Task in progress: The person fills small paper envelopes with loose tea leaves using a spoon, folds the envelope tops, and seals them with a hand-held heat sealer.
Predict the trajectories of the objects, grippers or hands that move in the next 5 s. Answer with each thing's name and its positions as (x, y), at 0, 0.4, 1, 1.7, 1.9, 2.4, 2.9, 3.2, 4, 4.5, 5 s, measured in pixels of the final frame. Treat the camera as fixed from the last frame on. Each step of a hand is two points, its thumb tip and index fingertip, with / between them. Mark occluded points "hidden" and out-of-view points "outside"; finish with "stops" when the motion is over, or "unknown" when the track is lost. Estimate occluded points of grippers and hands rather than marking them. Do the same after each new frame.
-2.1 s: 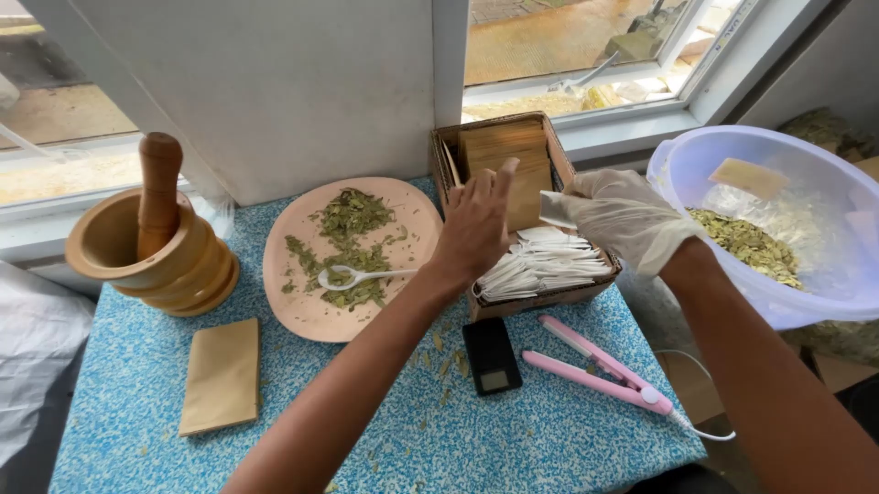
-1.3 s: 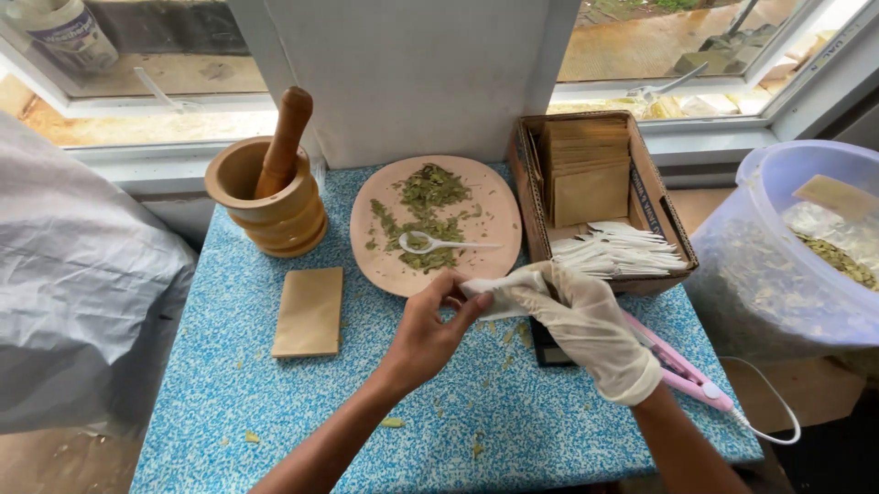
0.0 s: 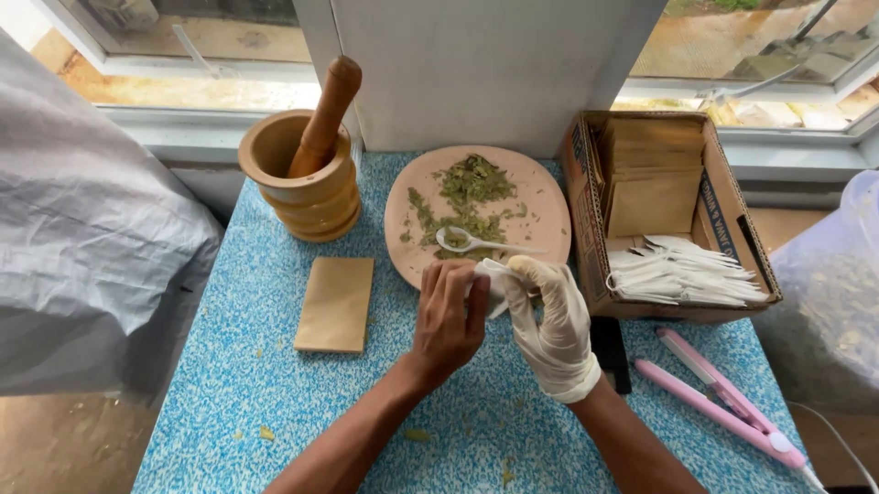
small white filled tea bag: (496, 284) (489, 285) (491, 289) (487, 297) (486, 294) (479, 295) (480, 298) (487, 294) (493, 286) stops
left hand: (487, 281)/(483, 282) (486, 279)/(481, 274) (471, 273)/(479, 276) (461, 266)/(468, 282) (461, 268)/(467, 280) (436, 258)/(448, 267) (449, 271)/(454, 275) (457, 273)/(464, 278) (456, 275)/(465, 278) (456, 276)/(460, 279) (462, 273)/(467, 277)
right hand: (510, 277)/(516, 259) (512, 274)/(510, 262) (492, 280)/(501, 254) (484, 281)/(486, 279) (489, 282)/(489, 281) (495, 282)/(493, 288) (498, 294)/(499, 287) (499, 291)/(498, 283) (508, 283)/(509, 277) stops

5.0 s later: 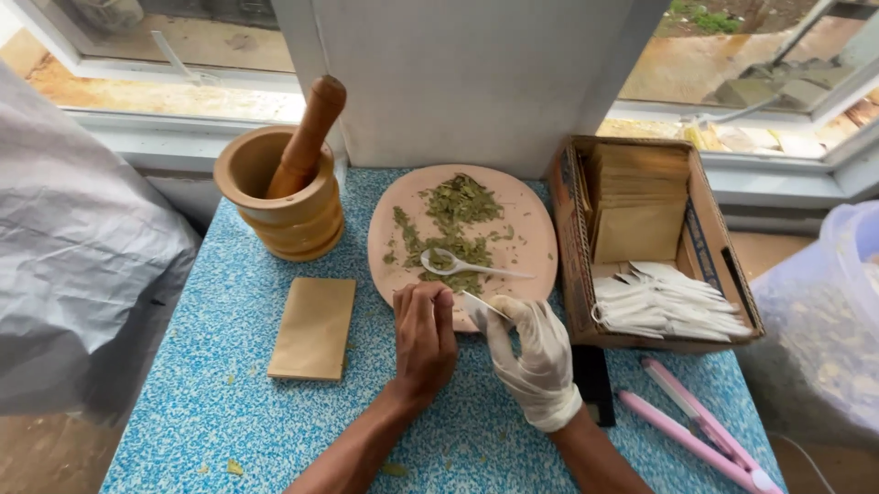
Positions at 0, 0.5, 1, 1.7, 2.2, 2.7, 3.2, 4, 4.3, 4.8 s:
left hand: (445, 298)/(450, 301) (446, 299)/(449, 303) (447, 301)/(450, 304) (445, 295)/(449, 299) (446, 295)/(449, 299) (447, 297)/(448, 300) (447, 296)/(448, 303) (443, 298)/(446, 303) (442, 296)/(445, 302) (484, 319)/(459, 261)

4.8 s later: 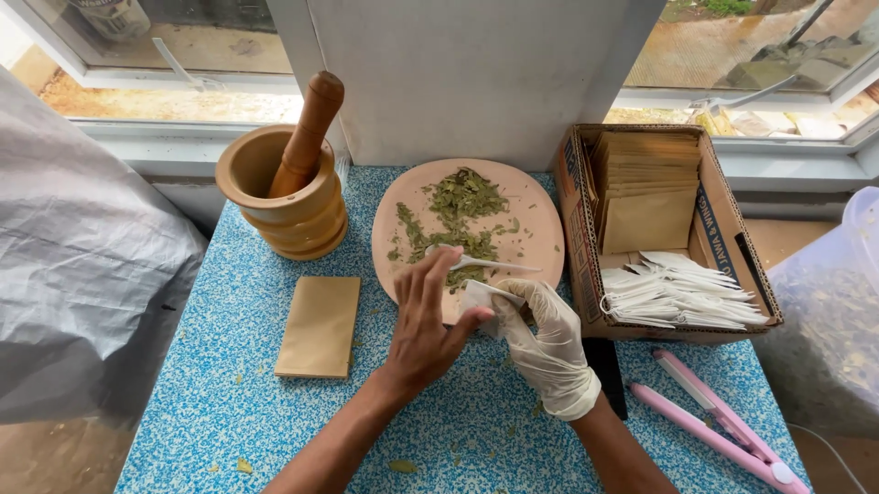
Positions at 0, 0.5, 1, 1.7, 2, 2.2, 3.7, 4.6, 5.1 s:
small white filled tea bag: (486, 305) (488, 302) (476, 301) (352, 274) (334, 268) (337, 265) (332, 273) (425, 282) (434, 290)
brown paper envelope: (319, 325) (319, 325) (319, 325) (319, 325) (319, 325) (319, 325) (342, 296) (478, 331) (486, 349)
left hand: (489, 312)/(462, 254) (482, 296)/(476, 297) (467, 295)/(461, 298) (338, 279)/(336, 284) (323, 277)/(318, 278) (326, 277)/(321, 279) (318, 285)/(312, 281) (406, 280)/(409, 283) (425, 295)/(423, 299)
right hand: (498, 292)/(496, 289) (493, 286)/(496, 288) (501, 290)/(500, 288) (396, 294)/(398, 282) (345, 284)/(360, 280) (351, 281)/(365, 282) (349, 253)/(360, 258) (522, 280)/(516, 282) (521, 298)/(511, 303)

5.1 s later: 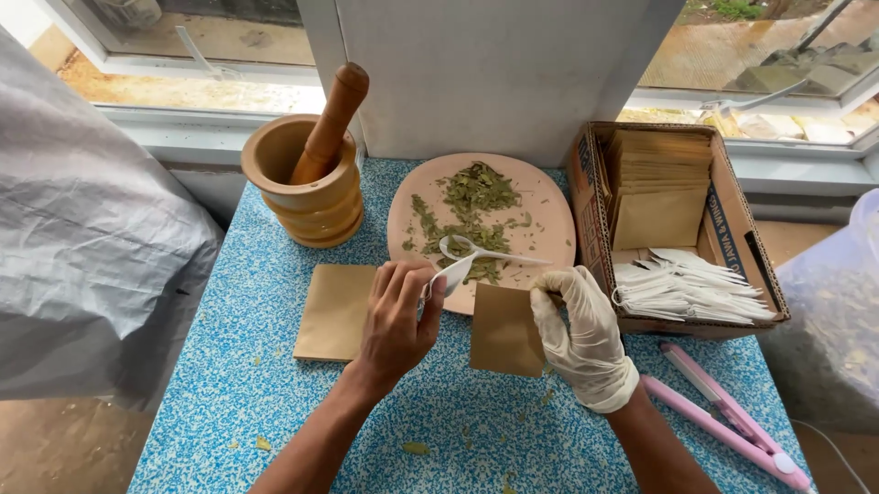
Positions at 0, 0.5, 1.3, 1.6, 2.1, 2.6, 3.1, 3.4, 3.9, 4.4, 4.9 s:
small white filled tea bag: (452, 276) (463, 278) (449, 287) (447, 271) (362, 242) (401, 266) (493, 324) (511, 338) (521, 344) (512, 354) (516, 346)
brown paper envelope: (508, 329) (512, 327) (521, 334) (522, 336) (452, 314) (340, 315) (351, 315) stops
left hand: (443, 280)/(441, 284) (447, 279)/(451, 270) (436, 291)/(464, 284) (437, 286)/(459, 269) (362, 258)/(374, 238) (394, 280)/(412, 262) (492, 325)/(479, 258) (509, 339)/(501, 298) (518, 349)/(520, 340) (511, 347)/(510, 336) (488, 326)/(496, 303)
right hand: (537, 285)/(528, 290) (530, 282)/(523, 283) (534, 281)/(527, 270) (535, 284)/(526, 273) (488, 266)/(482, 255) (420, 252)/(408, 236) (507, 312)/(512, 300) (526, 335)/(528, 331) (516, 352)/(516, 333) (516, 356)/(516, 329) (526, 345)/(524, 334)

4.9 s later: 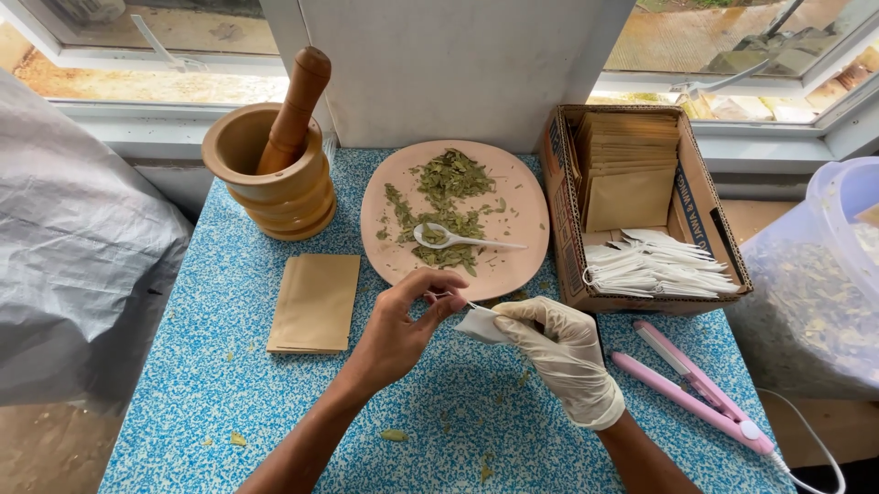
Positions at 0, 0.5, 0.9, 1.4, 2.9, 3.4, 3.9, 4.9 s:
small white filled tea bag: (486, 325) (486, 323) (483, 326) (484, 330) (493, 323) (499, 323) (493, 321) (487, 290)
left hand: (458, 306)/(465, 283) (470, 310)/(480, 304) (470, 315)/(473, 297) (469, 313)/(477, 301) (478, 320)/(480, 310) (480, 323)/(484, 315) (479, 318)/(481, 309) (476, 284)/(476, 281)
right hand: (497, 324)/(495, 314) (505, 318)/(500, 309) (501, 319)/(497, 309) (500, 320)/(496, 313) (497, 322)/(506, 305) (502, 321)/(506, 305) (501, 319)/(507, 303) (495, 273)/(497, 269)

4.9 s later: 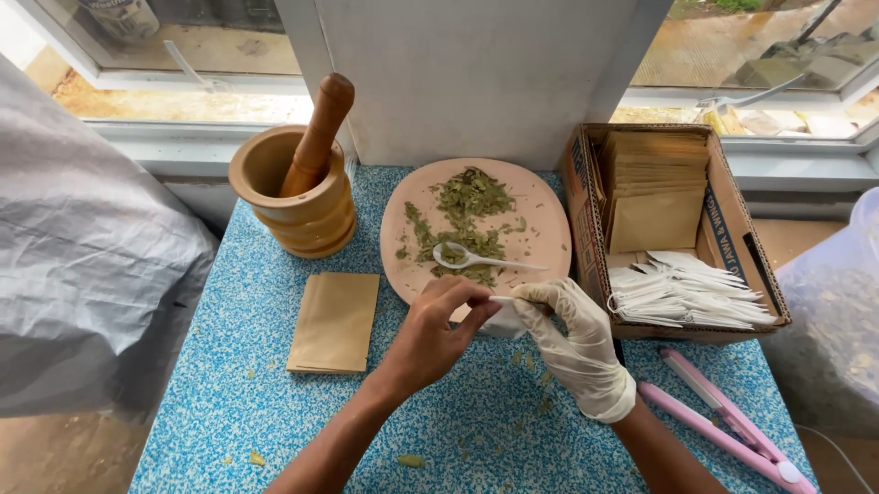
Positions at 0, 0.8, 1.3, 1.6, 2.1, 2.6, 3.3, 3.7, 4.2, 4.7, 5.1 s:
small white filled tea bag: (505, 316) (508, 319) (515, 314) (526, 329) (520, 319) (515, 315) (497, 303) (500, 316) (522, 323) (510, 321) (519, 336)
pink hand-held heat sealer: (722, 420) (722, 420) (722, 420) (722, 420) (714, 413) (711, 409) (596, 301) (563, 312) (570, 326) (568, 323) (578, 326)
left hand: (495, 308)/(495, 305) (491, 317)/(493, 313) (493, 314)/(495, 313) (507, 335)/(507, 319) (503, 328)/(502, 310) (501, 322)/(498, 307) (482, 307)/(481, 290) (483, 313)/(486, 301) (499, 322)/(504, 322) (490, 313)/(499, 306) (499, 331)/(510, 322)
right hand: (514, 298)/(516, 295) (527, 305)/(524, 302) (570, 320)/(568, 301) (647, 394)/(677, 347) (666, 416)/(691, 360) (671, 412)/(656, 340) (567, 315)/(566, 256) (531, 331)/(540, 275) (525, 357)/(543, 286) (531, 337)/(549, 287) (535, 355)/(560, 292)

